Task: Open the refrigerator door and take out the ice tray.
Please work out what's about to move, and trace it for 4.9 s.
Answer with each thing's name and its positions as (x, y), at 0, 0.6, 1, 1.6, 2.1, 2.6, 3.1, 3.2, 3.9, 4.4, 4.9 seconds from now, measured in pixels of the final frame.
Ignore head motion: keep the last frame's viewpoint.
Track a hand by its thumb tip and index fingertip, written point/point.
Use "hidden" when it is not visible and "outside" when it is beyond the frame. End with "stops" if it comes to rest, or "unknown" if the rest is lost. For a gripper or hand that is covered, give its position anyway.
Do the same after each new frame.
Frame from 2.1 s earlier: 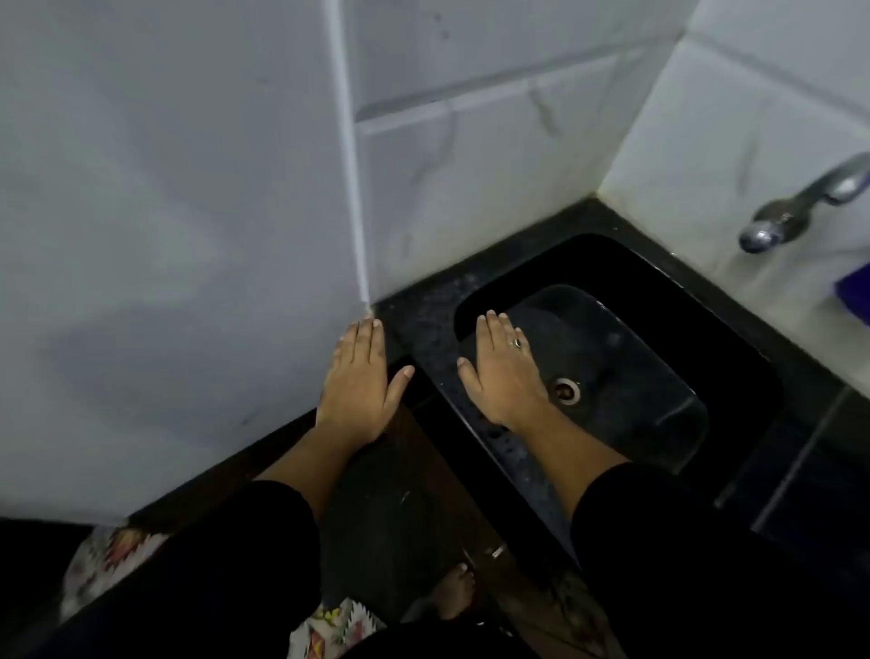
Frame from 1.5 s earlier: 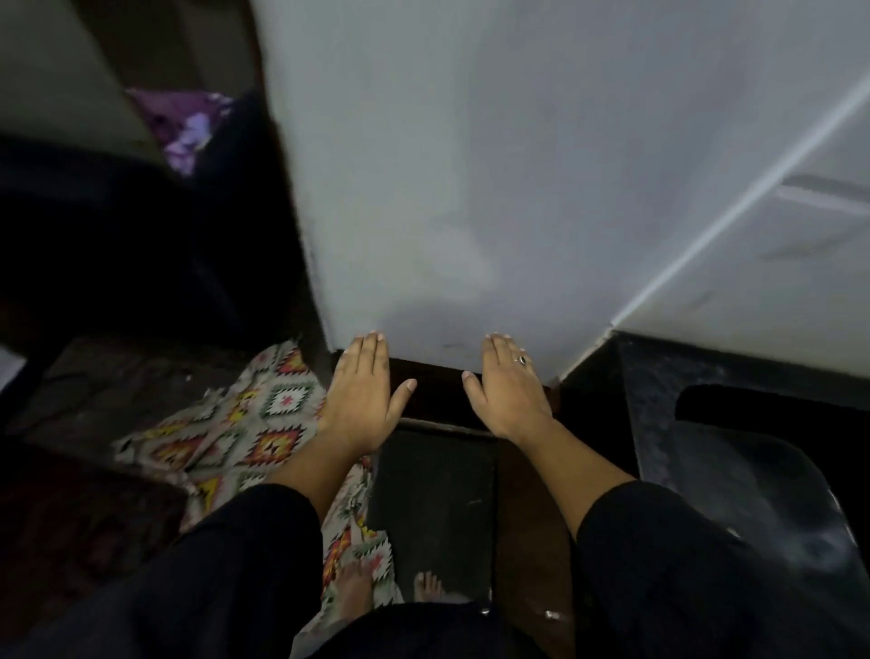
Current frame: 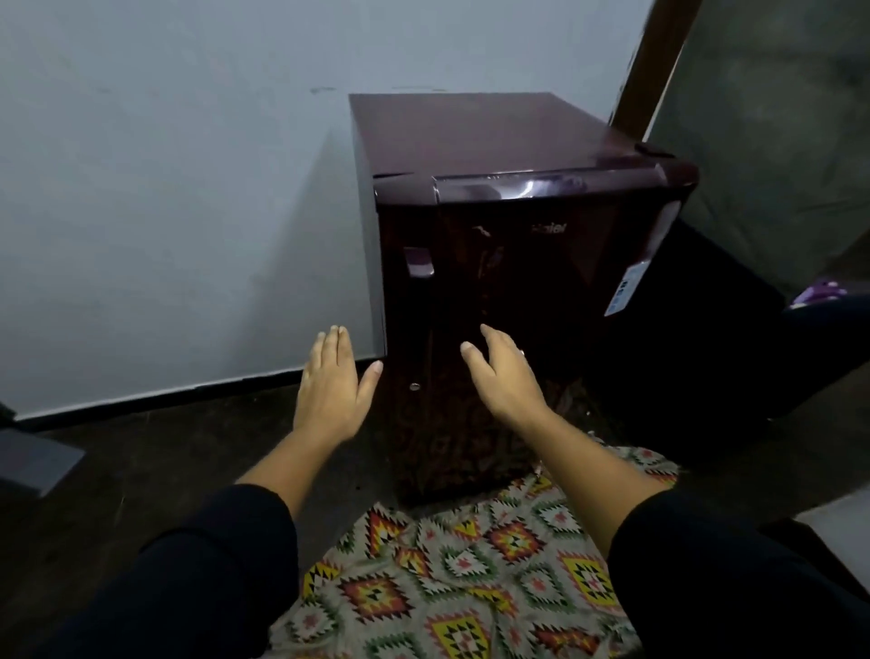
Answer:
maroon refrigerator door: (506, 319) (511, 310) (512, 313) (537, 360) (662, 430) (743, 459) (767, 452) (764, 448) (619, 276) stops
left hand: (374, 354)/(337, 321) (402, 208)/(387, 162) (402, 217)/(399, 172) (497, 319)/(513, 278) (746, 419)/(746, 360) outside outside outside (708, 355)/(684, 302) (514, 280)/(493, 251) (468, 237)/(439, 218)
right hand: (465, 338)/(481, 321) (416, 252)/(409, 287) (422, 263)/(407, 292) (559, 367)/(549, 407) (818, 443)/(795, 461) outside outside outside (766, 357)/(804, 316) (562, 281)/(573, 256) (507, 237)/(519, 219)

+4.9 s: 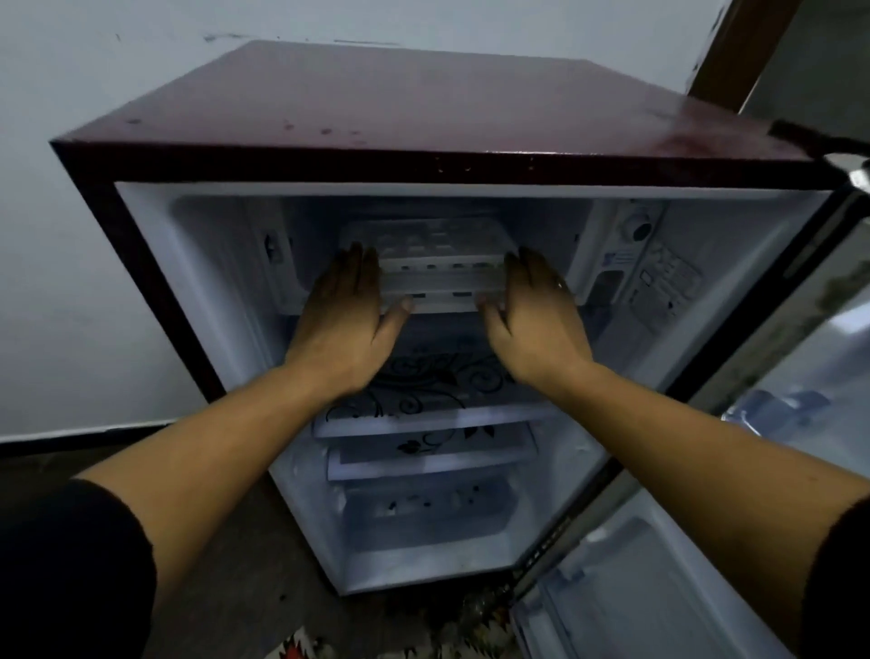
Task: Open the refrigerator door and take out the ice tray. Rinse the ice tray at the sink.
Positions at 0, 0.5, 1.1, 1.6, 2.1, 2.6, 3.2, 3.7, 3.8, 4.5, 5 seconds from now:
white plastic ice tray: (432, 246) (430, 245) (447, 291) (436, 422) outside outside hidden hidden hidden hidden hidden
left hand: (406, 294)/(366, 250) (386, 243)/(352, 226) (325, 265)/(348, 270) (307, 406)/(334, 398) outside outside unknown
right hand: (487, 296)/(514, 261) (484, 252)/(507, 254) (544, 284)/(536, 295) (569, 389)/(552, 415) outside unknown

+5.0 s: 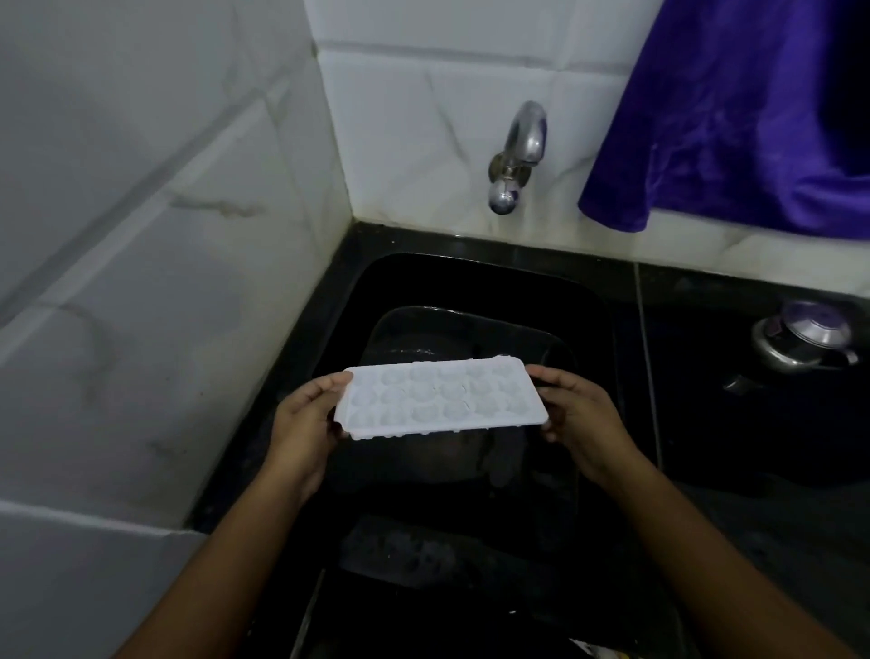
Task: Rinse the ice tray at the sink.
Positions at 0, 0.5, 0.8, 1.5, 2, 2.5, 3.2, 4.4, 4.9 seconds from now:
white plastic ice tray: (440, 397) (470, 350) (479, 320) (475, 330) (446, 321) (438, 315) (441, 314) (517, 299) (569, 295)
left hand: (344, 392)/(353, 383) (378, 350)/(392, 344) (388, 316)/(401, 327) (382, 308)/(400, 302) (371, 288)/(399, 298) (362, 286)/(389, 297) (363, 289)/(391, 298) (436, 268)/(469, 277) (485, 257)/(519, 268)
right hand: (536, 395)/(522, 374) (565, 355)/(556, 359) (571, 319)/(568, 351) (573, 328)/(559, 325) (530, 301)/(522, 297) (510, 181)/(498, 193) (514, 203)/(507, 226) (599, 291)/(581, 293) (656, 289)/(637, 287)

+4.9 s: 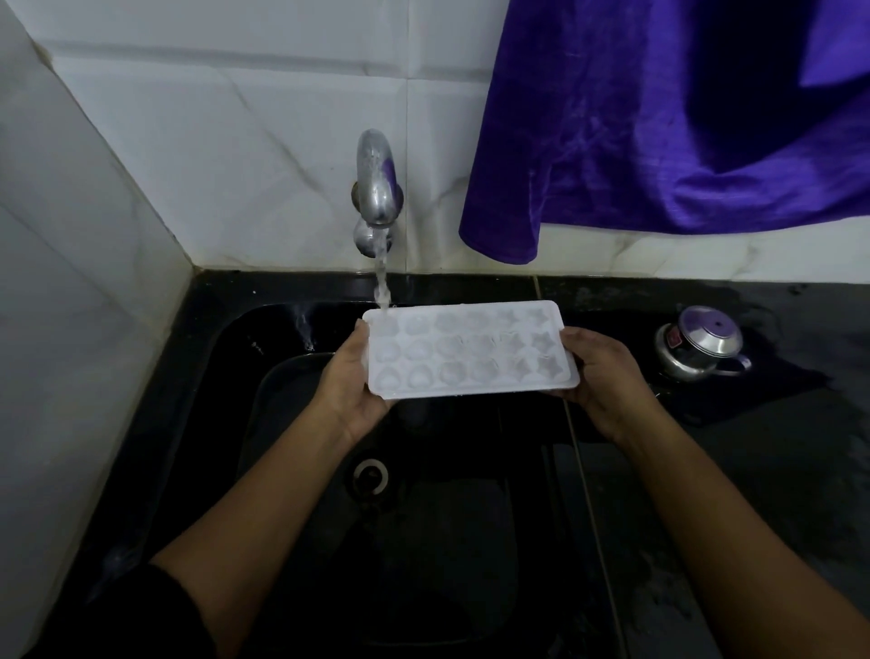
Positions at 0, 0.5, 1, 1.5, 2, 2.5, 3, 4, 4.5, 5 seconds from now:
white plastic ice tray: (469, 349) (406, 350) (318, 361) (364, 329) (447, 336) (360, 376) (325, 406) (308, 453) (301, 474) (287, 458)
left hand: (363, 316)/(407, 321) (300, 326)/(346, 328) (195, 349)/(256, 339) (253, 316)/(311, 310) (348, 310)/(388, 316) (253, 361)/(297, 356) (202, 404)/(255, 396) (186, 426)/(235, 427) (184, 428)/(221, 429) (170, 416)/(212, 415)
right hand: (561, 331)/(540, 332) (495, 326)/(476, 328) (407, 323)/(389, 332) (454, 292)/(431, 301) (535, 311)/(511, 317) (449, 323)/(434, 341) (372, 226)/(371, 244) (421, 419)/(409, 424) (357, 429)/(381, 418) (359, 428)/(379, 406)

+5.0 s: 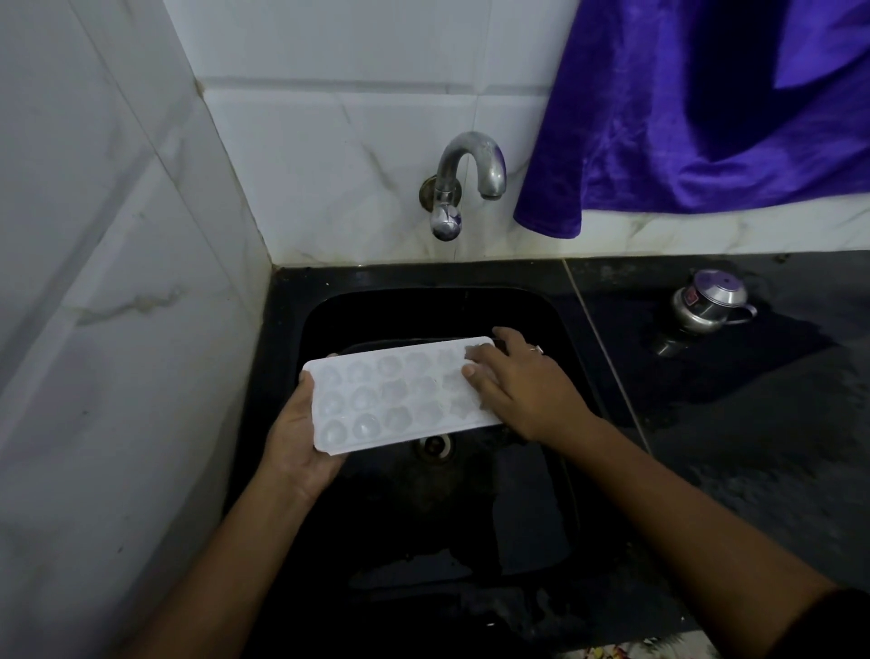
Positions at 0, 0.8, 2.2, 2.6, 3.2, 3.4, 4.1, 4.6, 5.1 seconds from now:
left hand: (314, 366)/(356, 359) (316, 362)/(354, 352) (326, 370)/(363, 362) (324, 369)/(360, 362) (331, 374)/(369, 369) (322, 370)/(362, 364) (320, 370)/(362, 362) (324, 369)/(361, 364) (327, 370)/(363, 361)
right hand: (468, 365)/(472, 355) (452, 359)/(459, 359) (474, 351)/(473, 374) (469, 354)/(468, 366) (469, 368)/(481, 375) (470, 361)/(460, 374) (470, 370)/(466, 360) (465, 370)/(473, 353) (468, 370)/(477, 359)

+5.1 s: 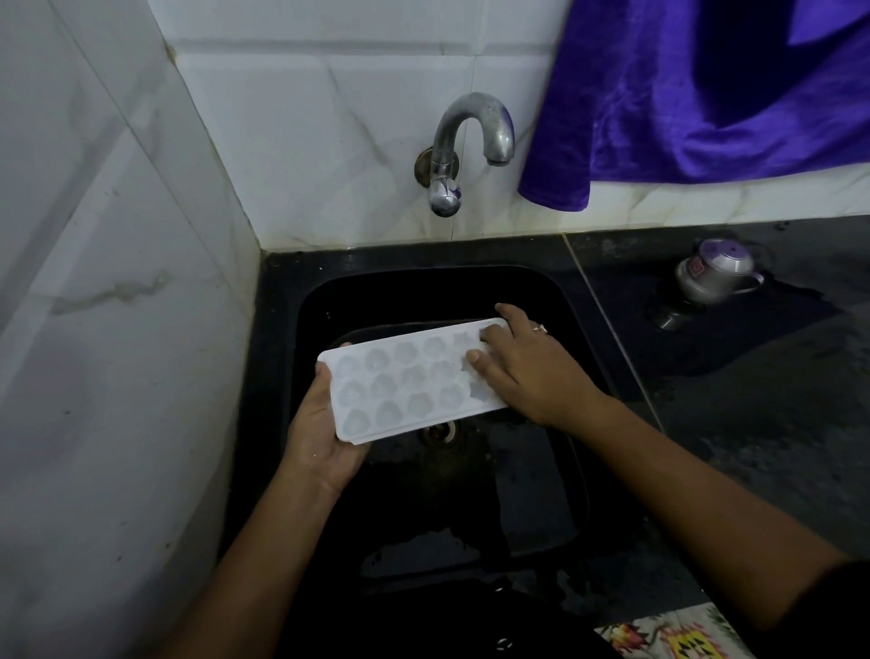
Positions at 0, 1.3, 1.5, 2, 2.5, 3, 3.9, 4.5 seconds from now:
right hand: (477, 351)/(484, 339) (461, 354)/(460, 342) (458, 361)/(457, 347) (458, 361)/(464, 347) (463, 357)/(467, 345) (458, 358)/(457, 343) (441, 365)/(445, 349) (439, 365)/(441, 350)

